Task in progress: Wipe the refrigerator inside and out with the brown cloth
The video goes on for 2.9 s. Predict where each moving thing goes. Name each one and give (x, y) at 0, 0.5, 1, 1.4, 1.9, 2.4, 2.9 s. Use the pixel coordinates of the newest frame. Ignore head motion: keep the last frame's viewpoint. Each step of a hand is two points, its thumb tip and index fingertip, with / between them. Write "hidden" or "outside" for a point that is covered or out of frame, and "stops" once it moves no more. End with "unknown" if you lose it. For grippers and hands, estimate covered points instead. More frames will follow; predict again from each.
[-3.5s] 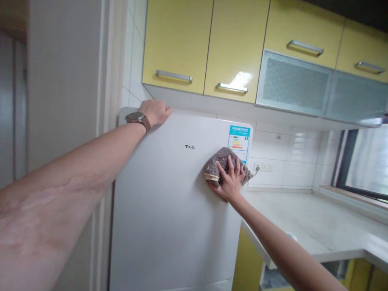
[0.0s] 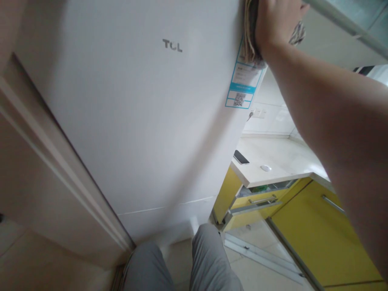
brown patterned cloth: (261, 28) (246, 84) (236, 123) (219, 142) (221, 4) outside outside

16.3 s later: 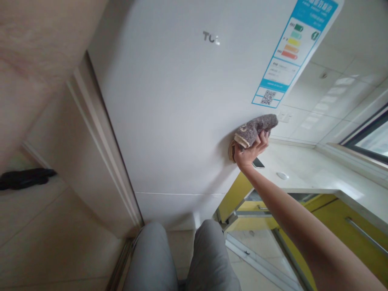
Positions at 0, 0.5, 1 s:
brown patterned cloth: (252, 135) (227, 179) (227, 180)
right hand: (235, 144)/(252, 133) (219, 184)/(227, 179) (225, 187)/(226, 182)

